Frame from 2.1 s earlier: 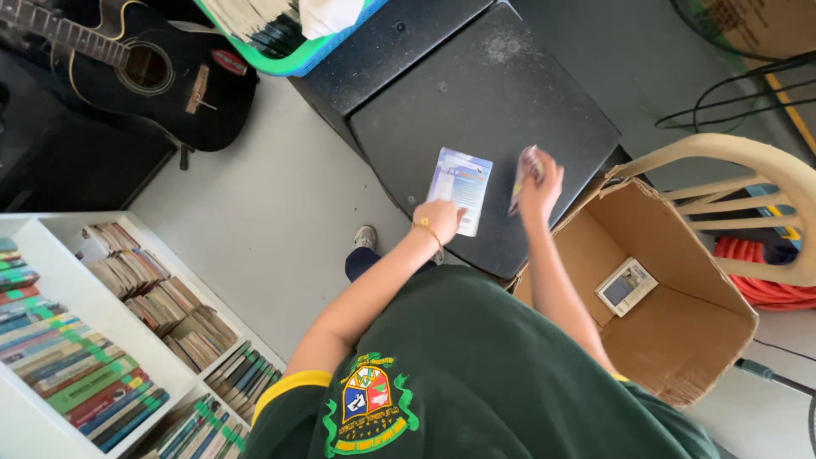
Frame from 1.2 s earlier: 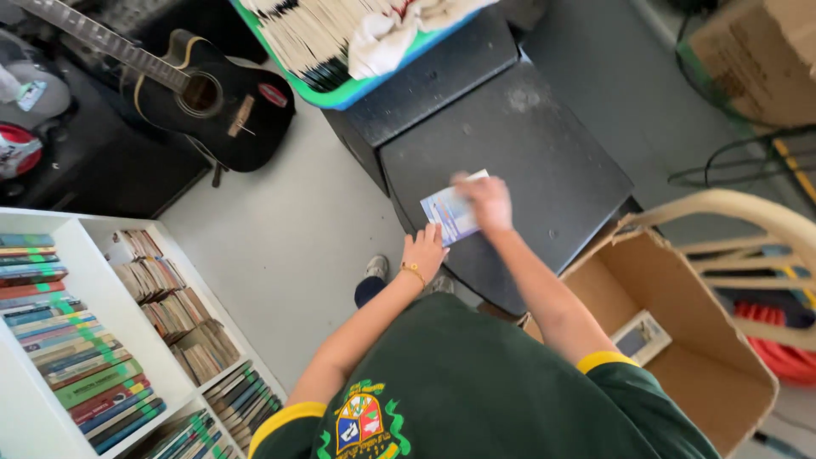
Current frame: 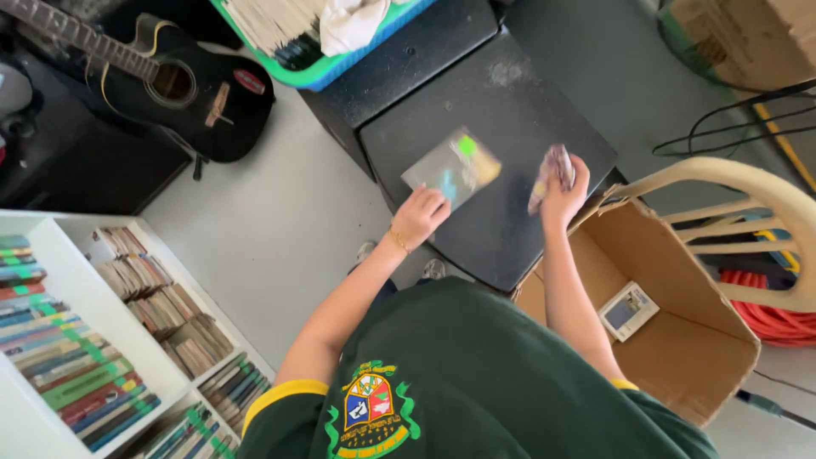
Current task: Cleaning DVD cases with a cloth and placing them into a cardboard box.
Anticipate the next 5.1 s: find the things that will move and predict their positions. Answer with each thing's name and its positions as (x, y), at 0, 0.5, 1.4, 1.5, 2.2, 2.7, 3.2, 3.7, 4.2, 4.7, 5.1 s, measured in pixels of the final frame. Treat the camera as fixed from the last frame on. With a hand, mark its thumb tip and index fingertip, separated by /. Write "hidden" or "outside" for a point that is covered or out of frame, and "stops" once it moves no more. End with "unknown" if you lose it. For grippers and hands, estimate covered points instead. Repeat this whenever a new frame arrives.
pink plaid cloth: (551, 175) (467, 162) (533, 252) (542, 275) (428, 210) (521, 190) (514, 227) (499, 202) (519, 171) (516, 203) (484, 209)
thin case with dark teal front and blue-white back: (451, 171) (452, 204) (462, 213) (458, 214) (457, 218) (455, 223) (464, 201) (470, 180) (464, 179) (445, 163) (454, 182)
left hand: (450, 205)/(447, 204) (429, 262)/(447, 237) (457, 217)/(500, 181) (462, 218)/(494, 180) (431, 221)/(410, 220) (433, 232)/(425, 220) (445, 211)/(437, 200) (461, 180)/(468, 176) (446, 177)/(461, 173) (432, 155)/(441, 150) (442, 186)/(447, 178)
right hand: (553, 177)/(569, 158) (467, 164)/(454, 172) (532, 249)/(545, 236) (540, 269)/(557, 260) (439, 219)/(431, 200) (523, 191)/(515, 184) (516, 217)/(523, 211) (506, 207)/(508, 186) (525, 189)/(517, 166) (522, 199)/(534, 181) (490, 194)/(504, 174)

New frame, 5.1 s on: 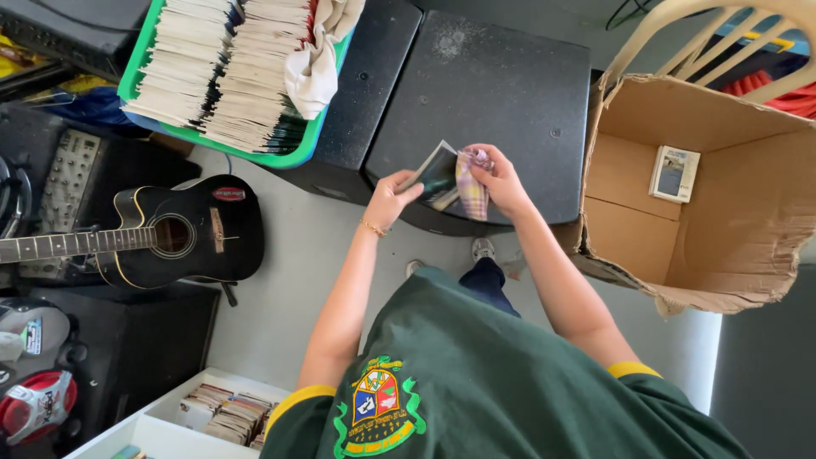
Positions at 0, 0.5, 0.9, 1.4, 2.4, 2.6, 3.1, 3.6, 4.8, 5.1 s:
pink plaid cloth: (472, 184) (464, 182) (491, 161) (486, 153) (595, 249) (583, 240) (556, 248) (603, 244) (336, 245) (339, 246)
thin case with dark teal front and blue-white back: (433, 177) (441, 190) (418, 169) (427, 189) (626, 220) (618, 211) (585, 219) (648, 196) stops
left hand: (425, 187)/(425, 178) (428, 191)/(444, 183) (400, 178)/(398, 168) (406, 184)/(404, 171) (609, 257)/(615, 254) (603, 256)/(607, 253) (587, 236)/(589, 234) (607, 238)/(604, 228) (178, 169)/(179, 175) (164, 190)/(172, 185)
right hand: (468, 168)/(469, 144) (467, 170)/(447, 157) (499, 156)/(495, 137) (495, 154)/(481, 151) (611, 231)/(612, 237) (601, 228)/(598, 233) (578, 235)/(571, 243) (620, 227)/(610, 230) (331, 240)/(328, 228) (334, 240)/(333, 227)

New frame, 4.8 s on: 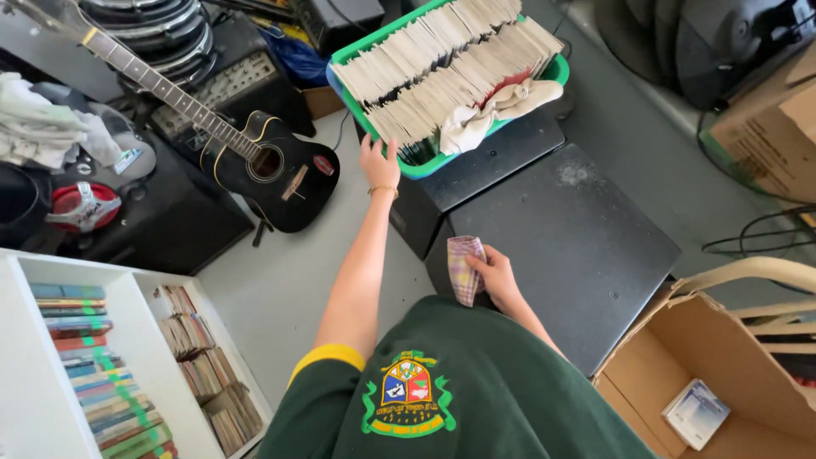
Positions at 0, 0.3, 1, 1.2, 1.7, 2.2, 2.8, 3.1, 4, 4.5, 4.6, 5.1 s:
pink plaid cloth: (464, 266) (464, 268) (454, 274) (458, 282) (483, 280) (524, 274) (603, 259) (507, 242) (622, 250) (545, 241) (534, 245) (558, 263)
thin case with dark teal front and blue-white back: hidden hidden (326, 101) (330, 91) (331, 119) (394, 124) (526, 264) (518, 265) (574, 253) (565, 257) (559, 257) (548, 263)
left hand: (394, 137)/(385, 140) (376, 144)/(381, 144) (339, 107)/(336, 116) (359, 113)/(359, 119) (366, 117)/(365, 139) (440, 142)/(434, 150) (504, 269)/(484, 247) (490, 281)/(481, 284) (541, 266)/(545, 259) (529, 295)/(532, 286) (520, 301)/(530, 280) (527, 296)/(527, 278)
right hand: (465, 260)/(467, 250) (465, 262)/(469, 252) (453, 269)/(458, 259) (457, 278)/(460, 266) (487, 277)/(508, 249) (532, 266)/(550, 253) (604, 260)/(604, 249) (509, 245)/(499, 245) (622, 250)/(636, 236) (551, 241)/(539, 247) (542, 256)/(524, 241) (562, 267)/(550, 265)

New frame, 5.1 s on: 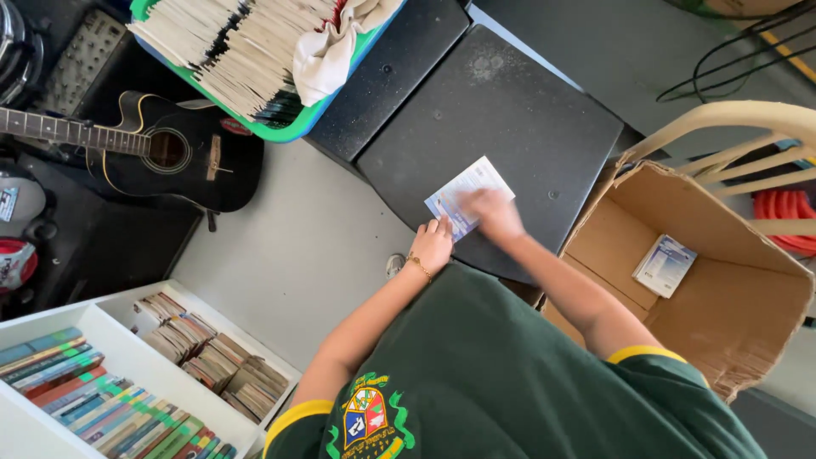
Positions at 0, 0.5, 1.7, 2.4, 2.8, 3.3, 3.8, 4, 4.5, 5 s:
pink plaid cloth: (469, 204) (534, 207) (418, 200) (492, 221) (426, 209) (432, 225) (469, 214) (475, 212) (417, 175) (445, 162)
thin case with dark teal front and blue-white back: (468, 199) (478, 184) (462, 189) (458, 182) (455, 189) (449, 197) (447, 207) (452, 203) (455, 159) (420, 170)
left hand: (455, 240)/(451, 221) (453, 197)/(444, 182) (434, 249)/(452, 227) (449, 197)/(427, 167) (447, 226)/(400, 184) (430, 235)/(407, 190) (445, 208)/(410, 178) (452, 194)/(442, 182) (419, 184)/(424, 180) (416, 179)/(424, 173)
right hand: (474, 208)/(462, 209) (539, 208)/(545, 190) (422, 202)/(419, 212) (498, 222)/(497, 207) (420, 220)/(416, 203) (444, 222)/(425, 224) (470, 209)/(475, 192) (476, 206)/(477, 189) (410, 186)/(409, 163) (444, 158)/(450, 148)

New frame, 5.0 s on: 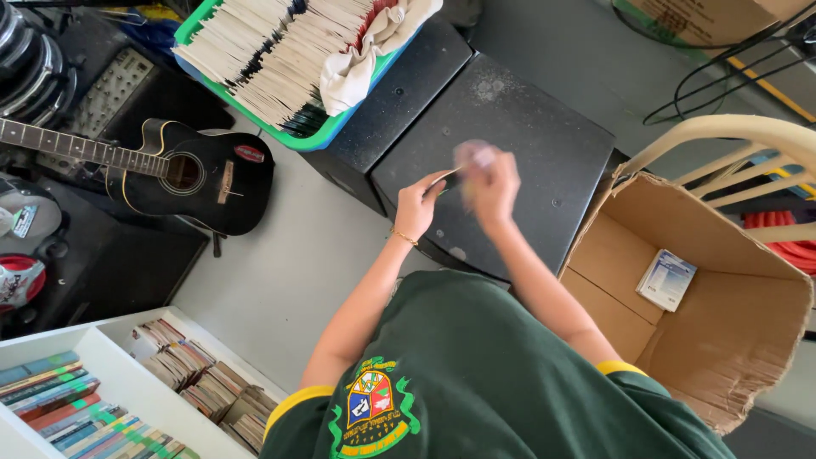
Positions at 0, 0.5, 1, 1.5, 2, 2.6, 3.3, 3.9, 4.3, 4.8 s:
pink plaid cloth: (472, 166) (454, 200) (506, 156) (472, 151) (513, 272) (593, 327) (547, 310) (583, 324) (605, 304) (388, 200)
thin case with dark teal front and blue-white back: (444, 179) (474, 177) (446, 199) (423, 201) (481, 228) (670, 288) (623, 295) (655, 276) stops
left hand: (441, 185)/(449, 179) (443, 217)/(448, 211) (424, 198)/(424, 183) (409, 199)/(400, 206) (442, 198)/(459, 210) (606, 290)/(602, 297) (575, 307)/(571, 290) (591, 312)/(581, 299) (601, 301)/(599, 289) (351, 168)/(359, 169)
right hand: (470, 162)/(476, 153) (454, 191)/(456, 171) (513, 154)/(519, 138) (480, 163)/(464, 148) (510, 241)/(504, 232) (607, 308)/(610, 313) (565, 301)/(562, 304) (600, 313)/(592, 328) (604, 297)/(612, 294) (379, 197)/(385, 180)

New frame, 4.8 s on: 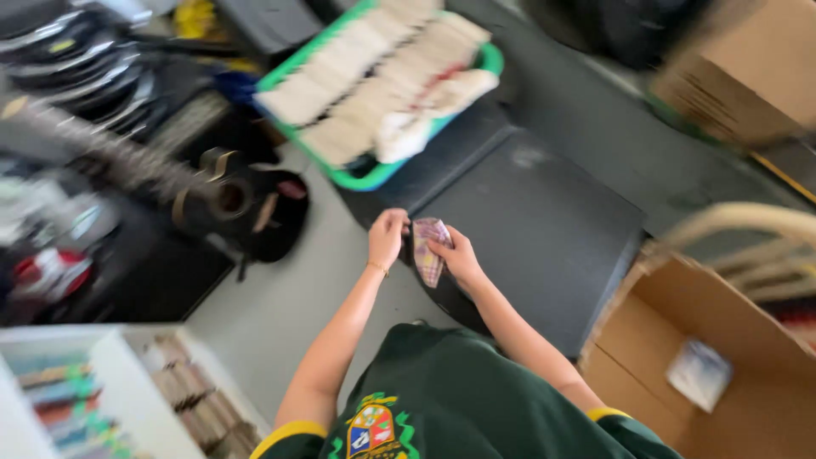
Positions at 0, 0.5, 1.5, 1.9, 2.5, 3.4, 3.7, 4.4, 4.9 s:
pink plaid cloth: (430, 249) (403, 280) (541, 280) (468, 241) (517, 226) (469, 244) (511, 189) (534, 247) (531, 214)
thin case with dark brown front and white-bordered back: hidden (326, 140) (499, 248) (514, 232) (507, 238) (500, 244) (488, 251) (467, 259) (482, 237)
left hand: (399, 215)/(406, 217) (338, 149)/(338, 145) (490, 268)/(495, 266) (484, 286)/(491, 271) (479, 292)/(494, 268) (492, 280)/(483, 269) (483, 284)/(460, 278) (449, 284)/(447, 282) (463, 283)/(474, 264)
right hand: (423, 244)/(429, 230) (395, 276)/(401, 263) (537, 254)/(541, 251) (477, 245)/(465, 237) (524, 228)/(512, 225) (471, 248)/(465, 246) (514, 200)/(512, 186) (532, 246)/(534, 230) (532, 219)/(531, 209)

